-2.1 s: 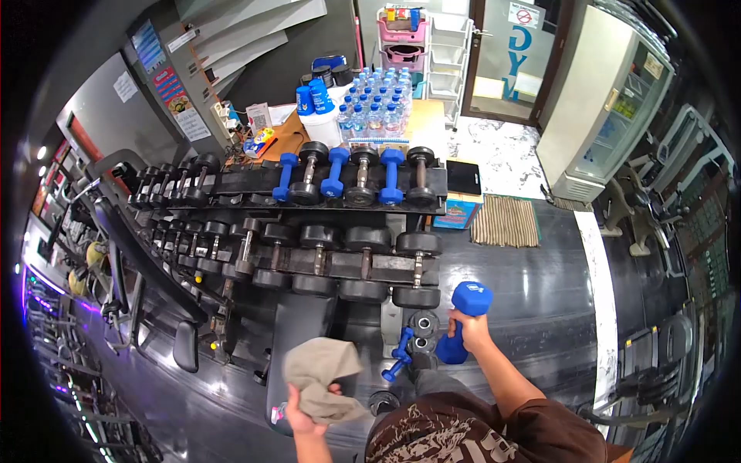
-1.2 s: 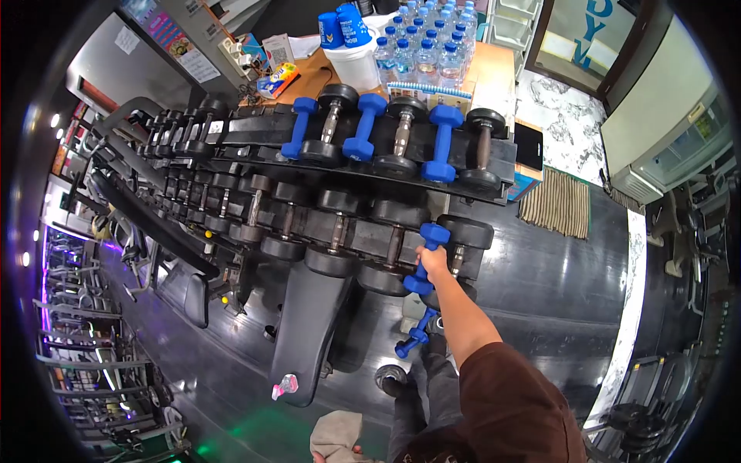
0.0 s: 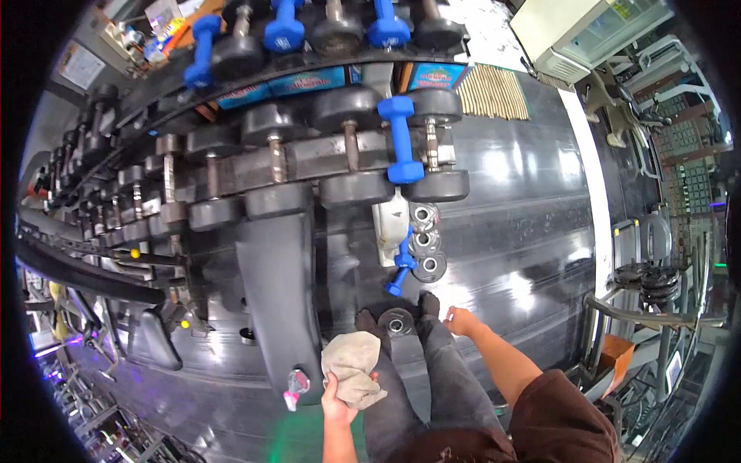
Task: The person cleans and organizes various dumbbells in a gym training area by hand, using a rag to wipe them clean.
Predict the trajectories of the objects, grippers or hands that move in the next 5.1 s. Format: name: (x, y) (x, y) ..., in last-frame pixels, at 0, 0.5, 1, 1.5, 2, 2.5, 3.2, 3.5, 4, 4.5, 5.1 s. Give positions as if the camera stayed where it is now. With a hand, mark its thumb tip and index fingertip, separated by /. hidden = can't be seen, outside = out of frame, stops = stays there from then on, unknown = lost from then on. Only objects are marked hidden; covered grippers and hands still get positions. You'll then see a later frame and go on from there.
beige cleaning rag: (352, 368) (383, 311) (381, 304) (384, 304) (373, 345) (415, 437) outside outside outside outside outside
blue hex dumbbell: (405, 248) (405, 248) (402, 255) (413, 260) (440, 333) (454, 382) outside outside outside hidden hidden
left hand: (326, 373)/(351, 359) (368, 320)/(381, 310) (371, 311)/(383, 304) (373, 311)/(385, 304) (360, 350)/(363, 340) (428, 458)/(422, 443) outside outside outside outside unknown
right hand: (444, 320)/(449, 317) (412, 277)/(415, 273) (401, 249)/(397, 246) (404, 251)/(409, 254) (428, 337)/(432, 333) (431, 395)/(433, 382) outside outside outside/(359, 456) unknown

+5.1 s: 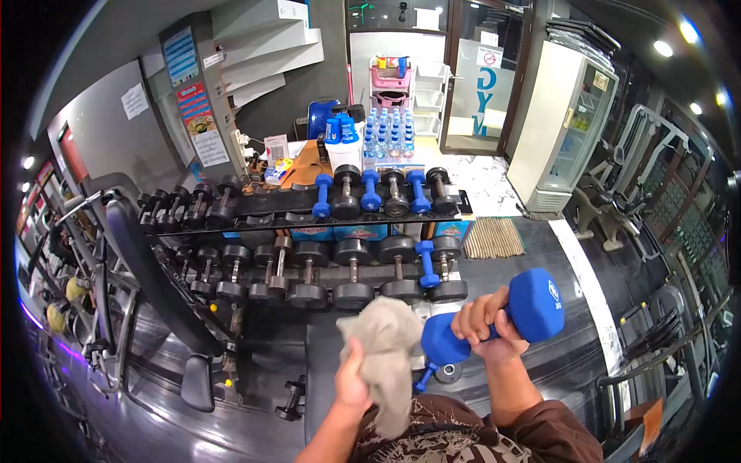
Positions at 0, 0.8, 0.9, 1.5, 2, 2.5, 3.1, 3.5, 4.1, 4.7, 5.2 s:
beige cleaning rag: (384, 353) (398, 338) (414, 362) (399, 317) (422, 364) (328, 315) (327, 276) (324, 259) (324, 261) (330, 289) (332, 352)
blue hex dumbbell: (491, 322) (462, 332) (455, 332) (449, 330) (457, 307) (428, 275) (387, 261) (377, 257) (376, 268) stops
left hand: (352, 338)/(384, 329) (386, 336)/(409, 332) (394, 335)/(418, 332) (411, 347)/(414, 333) (396, 339)/(419, 338) (296, 311)/(327, 302) (297, 272)/(316, 272) (297, 254)/(315, 257) (298, 257)/(315, 260) (306, 285)/(322, 283) (321, 351)/(332, 338)
right hand: (499, 318)/(490, 319) (459, 331)/(456, 335) (446, 337)/(449, 338) (453, 310)/(448, 319) (466, 283)/(456, 297) (421, 256)/(423, 267) (374, 248)/(379, 253) (366, 247)/(371, 250) (366, 257)/(373, 261) (391, 281)/(396, 282) (427, 342)/(429, 344)

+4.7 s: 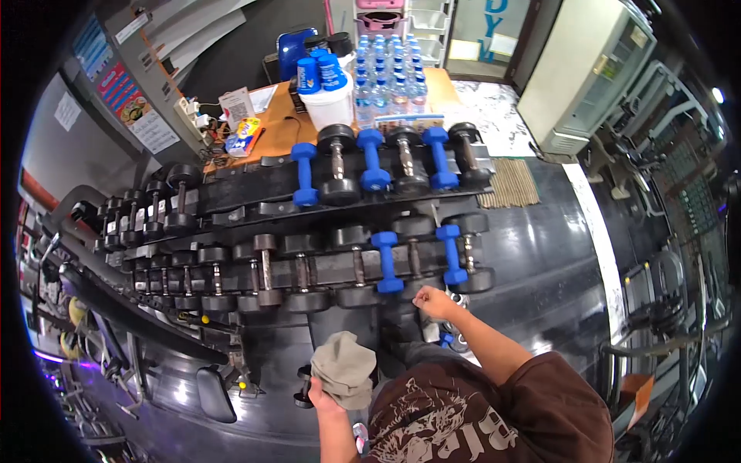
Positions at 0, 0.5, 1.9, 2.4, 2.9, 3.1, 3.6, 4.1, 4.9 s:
beige cleaning rag: (343, 368) (362, 439) (442, 397) (440, 390) (429, 412) (431, 421) outside outside outside
blue hex dumbbell: (447, 339) (447, 339) (447, 339) (446, 352) (472, 394) (474, 414) (499, 430) (494, 456) outside
left hand: (311, 378)/(328, 351) (350, 445)/(357, 419) (438, 400)/(439, 395) (439, 393)/(436, 391) (436, 416)/(424, 409) (445, 422)/(438, 418) outside outside outside
right hand: (414, 302)/(419, 298) (460, 382)/(462, 381) (442, 354)/(439, 351) (442, 356)/(439, 352) (466, 397)/(468, 394) (470, 418)/(473, 415) (491, 451)/(495, 442) outside outside

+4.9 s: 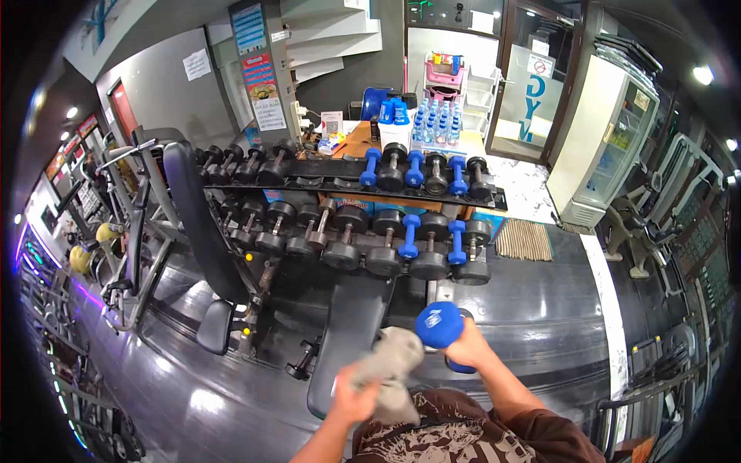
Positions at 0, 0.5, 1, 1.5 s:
beige cleaning rag: (389, 368) (441, 357) (404, 319) (375, 326)
blue hex dumbbell: (449, 338) (495, 325) (488, 320) (452, 295)
left hand: (382, 382)/(385, 363) (415, 312)/(444, 311) (387, 300)/(417, 297) (374, 339)/(385, 331)
right hand: (428, 340)/(432, 330) (489, 328)/(490, 335) (492, 322)/(489, 323) (425, 290)/(433, 298)

